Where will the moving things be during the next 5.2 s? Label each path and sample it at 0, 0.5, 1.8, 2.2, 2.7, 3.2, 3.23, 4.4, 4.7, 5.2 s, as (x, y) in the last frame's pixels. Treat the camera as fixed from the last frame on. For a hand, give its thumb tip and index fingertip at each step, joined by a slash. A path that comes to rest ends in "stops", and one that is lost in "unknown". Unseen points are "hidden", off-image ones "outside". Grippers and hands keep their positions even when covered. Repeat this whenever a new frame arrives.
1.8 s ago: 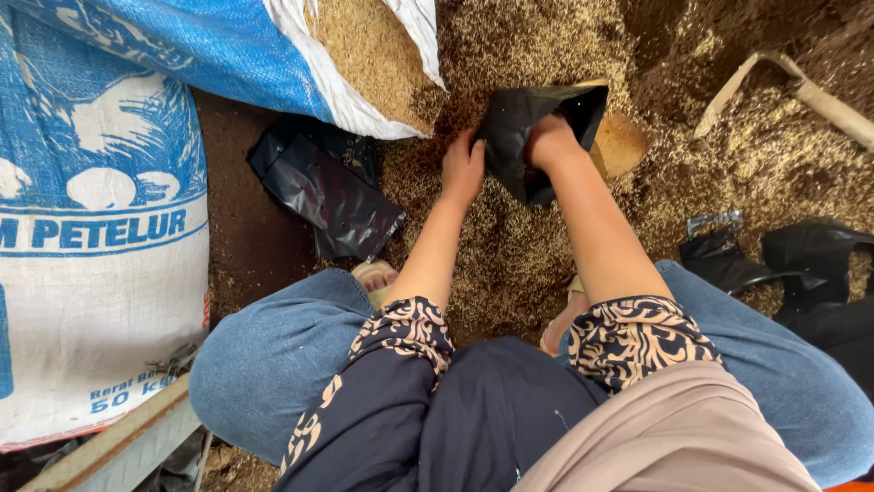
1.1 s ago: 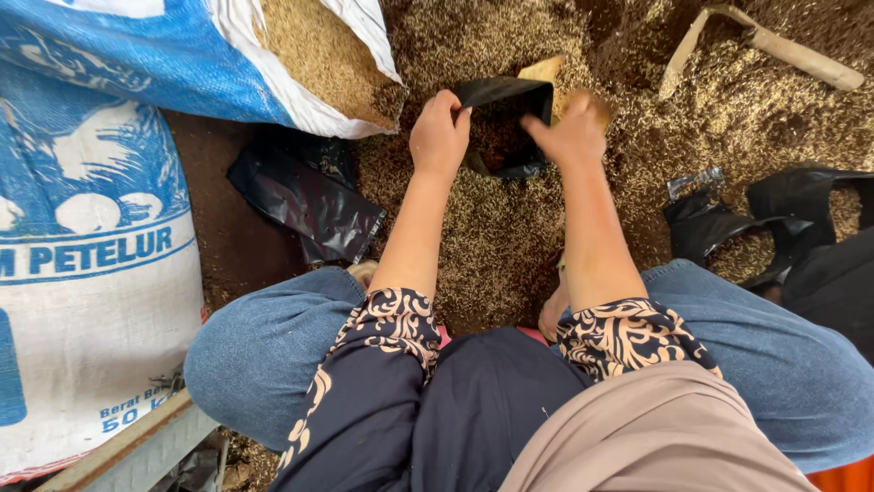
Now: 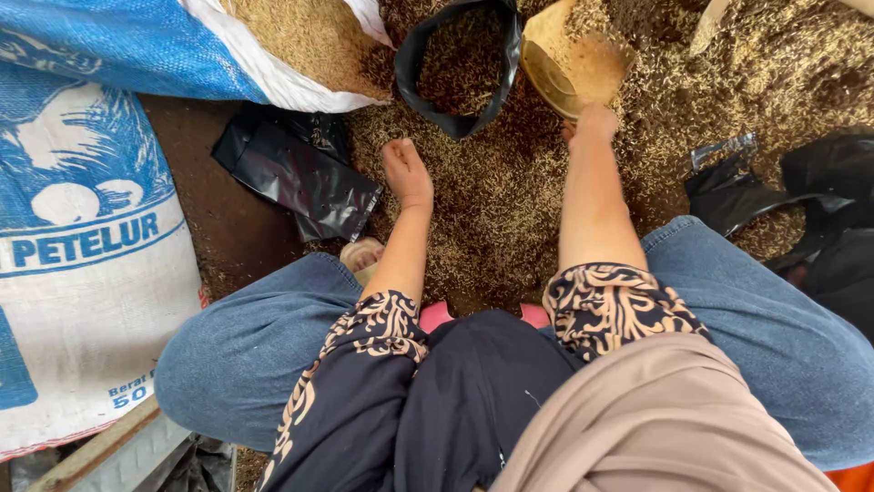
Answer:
black plastic polybag: (457, 64) (457, 64) (457, 64) (442, 52) (458, 64) (461, 58) (461, 58) (456, 65) (468, 63) (477, 54)
yellowish cut plastic scoop: (574, 61) (573, 173) (558, 150) (512, 102) (460, 83) (549, 109) (543, 115) stops
left hand: (406, 141)/(405, 147) (424, 163)/(389, 167) (429, 128)/(439, 145) (455, 108)/(448, 112) (460, 115)/(457, 136) (458, 109)/(448, 139) (459, 110)/(448, 139) (418, 69)/(406, 72) (413, 50)/(406, 59) (426, 69)/(425, 88)
right hand: (598, 104)/(586, 107) (624, 124)/(633, 135) (600, 117)/(616, 111) (580, 18)/(602, 18) outside (583, 94)/(616, 126) (584, 93)/(625, 118) (505, 22)/(514, 33) (529, 55)/(539, 68) (533, 40)/(551, 39)

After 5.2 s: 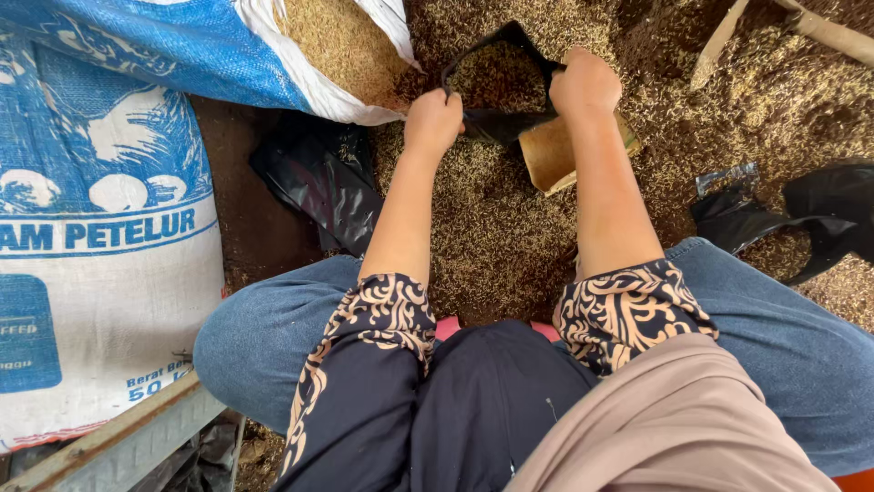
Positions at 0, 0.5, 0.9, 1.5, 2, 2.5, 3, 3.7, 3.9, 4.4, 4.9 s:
black plastic polybag: (500, 85) (496, 75) (480, 102) (474, 115) (494, 111) (485, 110) (511, 109) (519, 131) (519, 138) (510, 135) (516, 115)
left hand: (454, 95)/(451, 113) (443, 71)/(456, 85) (467, 152)/(458, 146) (500, 151)/(490, 149) (435, 140)/(435, 137) (432, 105)/(442, 103) (475, 84)/(464, 81) (448, 124)/(447, 117) (461, 117)/(459, 114) (482, 103)/(455, 88) (463, 97)/(458, 93)
right hand: (555, 74)/(572, 74) (483, 131)/(491, 104) (485, 81)/(497, 71) (476, 93)/(483, 83) (502, 91)/(490, 85) (500, 112)/(492, 69) (556, 108)/(577, 93) (540, 63)/(517, 61) (547, 66)/(523, 61) (505, 64)/(500, 56) (576, 107)/(585, 119)

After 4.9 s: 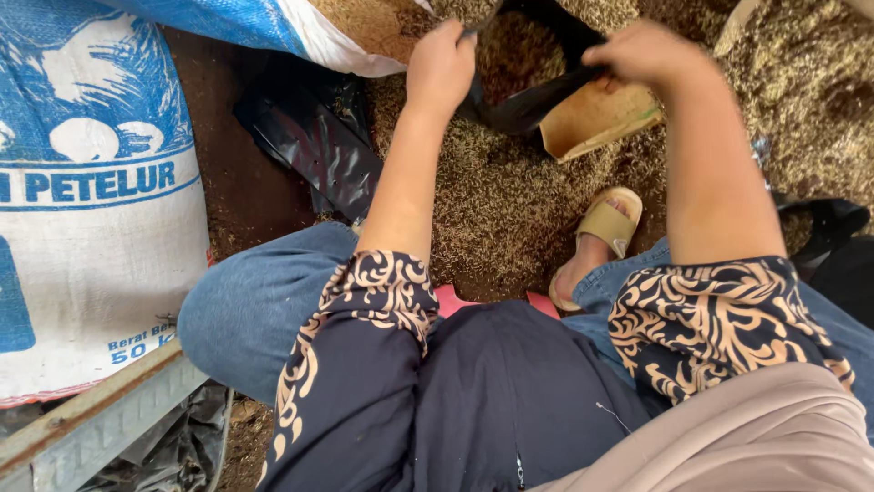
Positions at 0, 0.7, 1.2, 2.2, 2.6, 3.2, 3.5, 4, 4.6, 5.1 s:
black plastic polybag: (332, 157) (332, 157) (315, 161) (412, 132) (418, 128) (423, 127) (429, 130) (450, 159) (398, 146) (423, 128)
black plastic polybag: hidden hidden hidden hidden hidden hidden hidden (460, 155) (560, 134) (331, 188)
left hand: (470, 41)/(463, 36) (398, 145)/(389, 141) (376, 179)/(361, 166) (448, 146)/(449, 141) (456, 146)/(456, 143) (460, 155)/(465, 157) (434, 150)/(440, 150) (453, 142)/(454, 145) (377, 112)/(381, 106) (389, 108)/(388, 94)
right hand: (593, 58)/(602, 73) (818, 100)/(797, 117) (799, 35)/(771, 25) (462, 138)/(450, 125) (476, 129)/(448, 134) (477, 133)/(450, 129) (481, 148)/(472, 132) (468, 138)/(474, 129) (588, 85)/(586, 83) (455, 102)/(442, 97)

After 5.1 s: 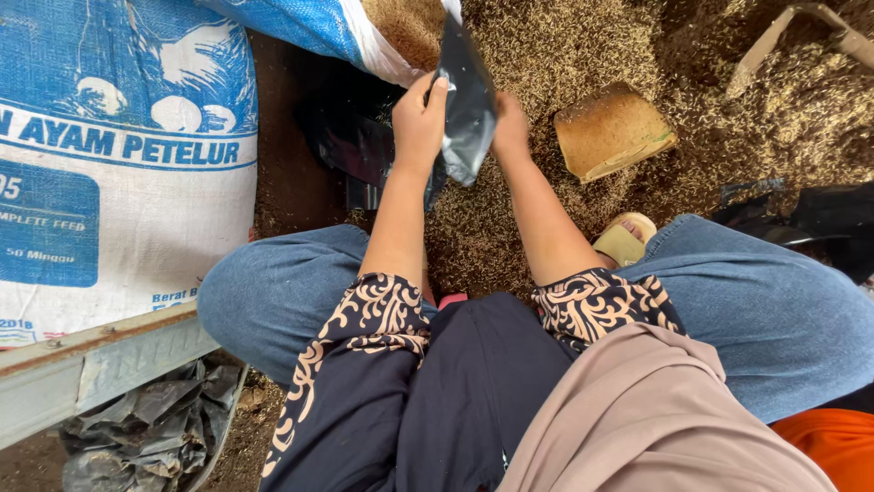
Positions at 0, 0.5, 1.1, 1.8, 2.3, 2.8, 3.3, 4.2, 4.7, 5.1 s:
black plastic polybag: (466, 102) (478, 58) (477, 80) (492, 131) (504, 75) (496, 65) (493, 94) (494, 96) (496, 100) (498, 102)
left hand: (440, 81)/(440, 72) (489, 91)/(487, 81) (476, 95)/(481, 100) (484, 81)/(475, 85) (443, 55)/(485, 63) (507, 105)/(509, 84) (498, 123)/(494, 117) (504, 113)/(501, 115) (505, 126)/(498, 117) (503, 124)/(499, 116)
right hand: (494, 98)/(483, 94) (500, 75)/(497, 67) (506, 89)/(502, 91) (500, 101)/(509, 85) (536, 70)/(532, 64) (511, 81)/(508, 75) (500, 114)/(505, 112) (510, 111)/(507, 117) stops

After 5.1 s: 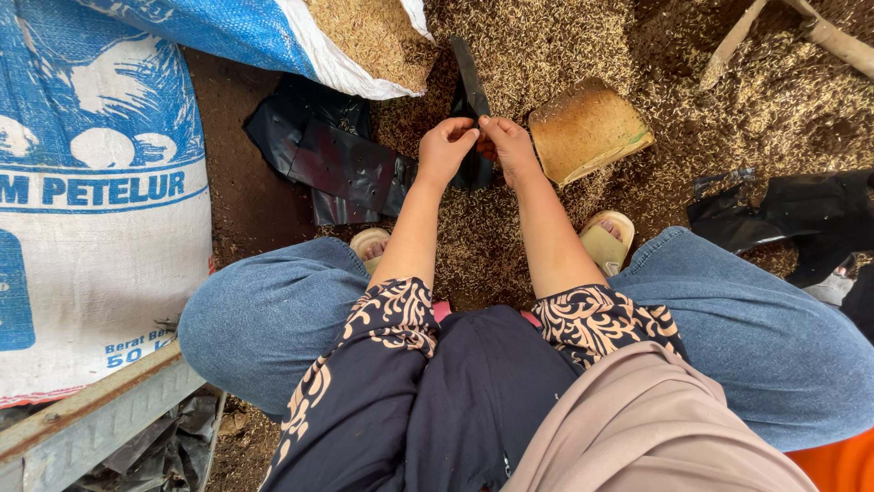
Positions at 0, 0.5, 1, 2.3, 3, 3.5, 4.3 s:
yellowish cut plastic scoop: (590, 131) (590, 131) (590, 131) (590, 131) (590, 131) (590, 131) (578, 147)
black plastic polybag: (470, 109) (472, 109) (471, 113) (466, 87) (491, 158) (480, 156) (426, 84)
left hand: (476, 133)/(471, 124) (470, 128)/(470, 123) (434, 110)/(436, 114) (458, 110)/(453, 97) (473, 144)/(459, 112) (440, 120)/(435, 123) (366, 119)/(367, 118)
right hand: (483, 118)/(479, 127) (478, 120)/(478, 129) (505, 110)/(504, 117) (465, 108)/(482, 77) (531, 108)/(526, 97) (527, 123)/(522, 110) (620, 134)/(652, 160)

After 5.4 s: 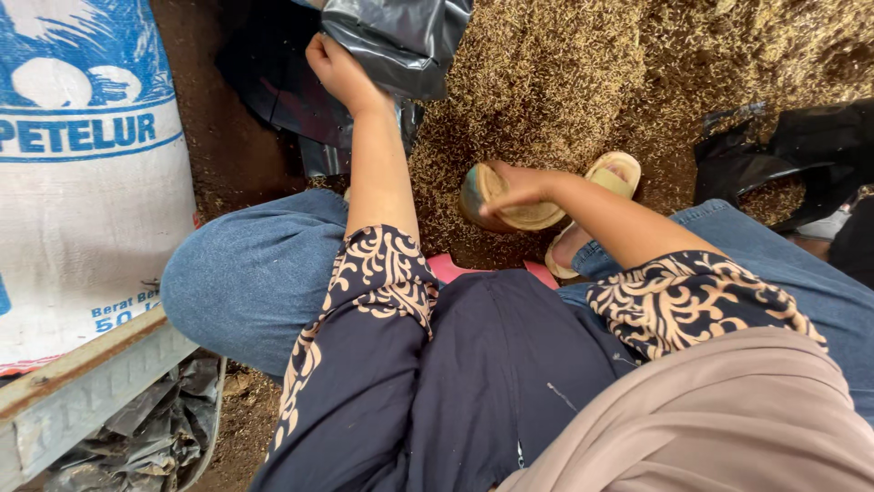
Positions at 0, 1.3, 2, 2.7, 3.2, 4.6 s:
yellowish cut plastic scoop: (508, 200) outside (494, 59) (584, 20) outside outside
black plastic polybag: (396, 38) outside outside outside outside outside
left hand: (324, 34)/(331, 27) outside outside outside outside outside
right hand: (481, 214)/(482, 161) (488, 33)/(510, 25) (450, 64)/(441, 32) (521, 79)/(512, 34) (496, 48)/(495, 30) outside/(596, 23)

